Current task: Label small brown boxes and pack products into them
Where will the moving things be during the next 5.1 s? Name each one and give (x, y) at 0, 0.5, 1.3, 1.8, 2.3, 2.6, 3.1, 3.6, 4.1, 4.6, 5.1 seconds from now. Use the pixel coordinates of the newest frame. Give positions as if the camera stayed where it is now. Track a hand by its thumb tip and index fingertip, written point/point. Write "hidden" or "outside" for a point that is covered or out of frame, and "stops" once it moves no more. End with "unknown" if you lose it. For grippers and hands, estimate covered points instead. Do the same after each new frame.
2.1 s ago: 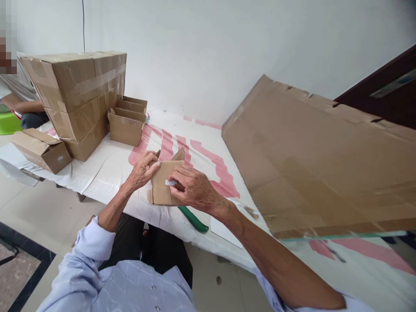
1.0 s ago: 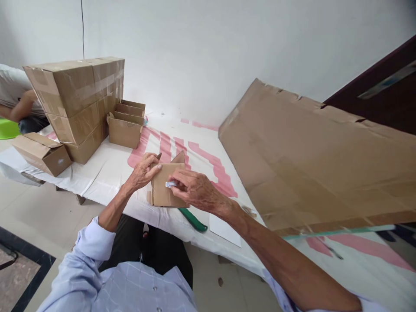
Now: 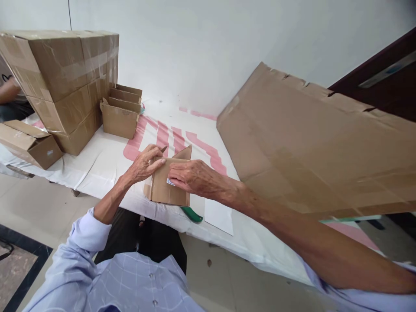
small brown cardboard box: (168, 179) (169, 182) (168, 183) (168, 183) (169, 183) (169, 184) (168, 176) (165, 172) (171, 171) stops
small white and blue sticker label: (170, 181) (171, 183) (172, 186) (171, 186) (172, 186) (172, 185) (247, 183) (239, 195) (241, 193) (234, 192) (222, 191)
left hand: (165, 160)/(160, 163) (168, 161)/(163, 164) (166, 163)/(163, 165) (168, 163)/(162, 166) (168, 163)/(162, 165) (169, 163)/(162, 166) (164, 157)/(158, 158) (158, 155)/(157, 152) (164, 157)/(167, 152) unknown
right hand: (172, 176)/(176, 184) (173, 179)/(175, 185) (173, 181)/(175, 188) (173, 181)/(177, 188) (170, 182)/(176, 188) (174, 183)/(178, 193) (245, 181)/(245, 185) (236, 196)/(235, 199) (242, 194)/(240, 196) (233, 194)/(231, 195) (225, 196)/(223, 197)

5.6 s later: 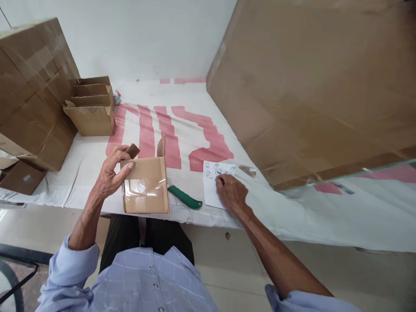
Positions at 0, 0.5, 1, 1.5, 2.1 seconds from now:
small brown cardboard box: (145, 182) (127, 188) (119, 192) (114, 190) (128, 194)
left hand: (132, 164)/(128, 166) (109, 181)/(107, 165) (71, 197)/(75, 172) (54, 185)/(63, 166) (67, 178)/(79, 161)
right hand: (220, 180)/(216, 181) (150, 194)/(150, 178) (158, 213)/(169, 174) (144, 239)/(185, 188) (181, 223)/(183, 207)

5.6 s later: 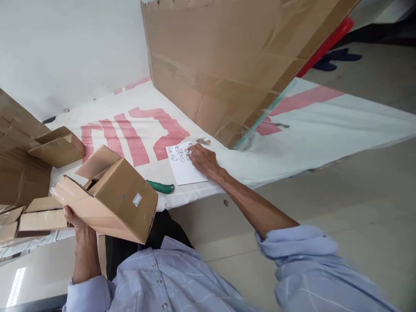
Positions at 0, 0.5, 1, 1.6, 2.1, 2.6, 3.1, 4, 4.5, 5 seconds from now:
small brown cardboard box: hidden (113, 196) (126, 196) (127, 204) (120, 200) (100, 216) (100, 216) (100, 216) (115, 206) (108, 186)
blue and white snack bag: hidden hidden (129, 200) (130, 207) (120, 202) (112, 170) (69, 169) (78, 168) (43, 161) (65, 167)
right hand: (190, 155)/(186, 155) (150, 196)/(139, 189) (153, 212)/(153, 171) (136, 209)/(133, 206) (121, 191)/(120, 195) (108, 164)/(113, 162) (84, 165)/(88, 158) (88, 164)/(93, 159) (127, 186)/(122, 179) (112, 162)/(116, 168)

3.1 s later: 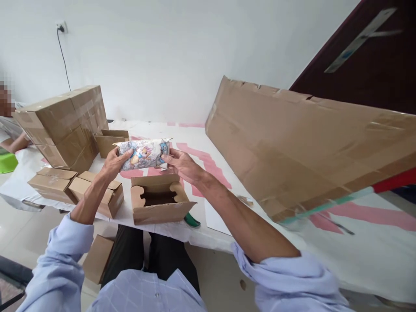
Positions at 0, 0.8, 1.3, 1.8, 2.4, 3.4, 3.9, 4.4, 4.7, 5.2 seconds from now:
small brown cardboard box: (159, 200) (159, 200) (160, 202) (156, 182) (131, 160) (121, 136) stops
small brown cardboard box: (99, 194) (99, 194) (99, 194) (99, 194) (99, 194) (99, 194) (109, 190) (134, 195) (130, 195) (129, 194)
green utility knife: (191, 220) (191, 220) (191, 220) (191, 220) (191, 220) (191, 220) (188, 212) (169, 189) (144, 182) (137, 181)
blue and white snack bag: (144, 154) (141, 157) (125, 140) (117, 152) (106, 158) hidden hidden hidden hidden hidden
left hand: (135, 152)/(131, 151) (134, 155)/(129, 156) (117, 142)/(112, 135) (114, 146)/(111, 147) (107, 148)/(104, 145) unknown
right hand: (161, 157)/(158, 154) (150, 159)/(154, 157) (172, 192)/(168, 184) (166, 168)/(165, 174) (143, 150)/(143, 153) (193, 211)/(197, 208) (192, 219)/(193, 220) (172, 191)/(173, 194) (147, 184)/(145, 187) (140, 181)/(143, 187)

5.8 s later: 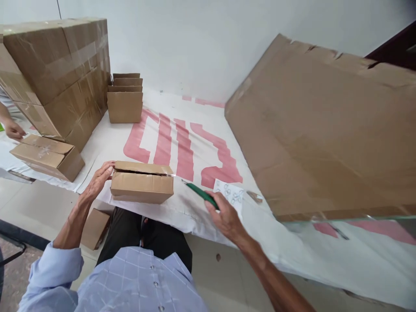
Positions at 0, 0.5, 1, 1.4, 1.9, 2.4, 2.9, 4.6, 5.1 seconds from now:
small brown cardboard box: (142, 183) (140, 183) (140, 179) (141, 179) (134, 174) (134, 175) (145, 181) (149, 179) (146, 178)
green utility knife: (200, 192) (194, 204) stops
left hand: (113, 167)/(121, 167) (118, 173)/(121, 165) (124, 187)/(120, 163) (123, 187)/(119, 163) (126, 184)/(120, 158) (125, 183)/(119, 158) (125, 184)/(125, 164) (128, 196)/(125, 169) (126, 203)/(120, 170)
right hand: (207, 200)/(204, 195) (181, 185)/(178, 180) (169, 182)/(166, 183) (165, 153)/(164, 157) (179, 133)/(180, 146) (271, 174)/(268, 181) (253, 198)/(250, 205) (265, 189)/(258, 194) (162, 195)/(159, 179)

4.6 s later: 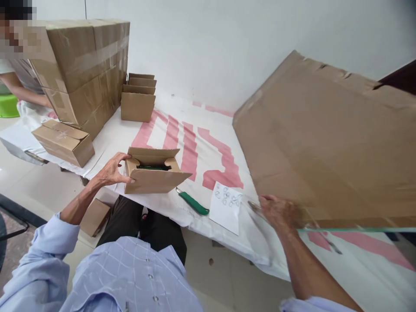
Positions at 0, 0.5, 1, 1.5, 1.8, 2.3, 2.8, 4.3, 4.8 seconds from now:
left hand: (134, 182)/(133, 158) (131, 188)/(129, 159) (140, 195)/(128, 165) (153, 192)/(137, 162) (157, 190)/(143, 159) stops
right hand: (264, 193)/(256, 196) (166, 182)/(166, 167) (165, 174)/(159, 167) (148, 171)/(144, 173) (151, 167)/(149, 172) (153, 166)/(148, 171) (149, 166)/(144, 172) (251, 200)/(246, 199) (245, 199)/(240, 197)

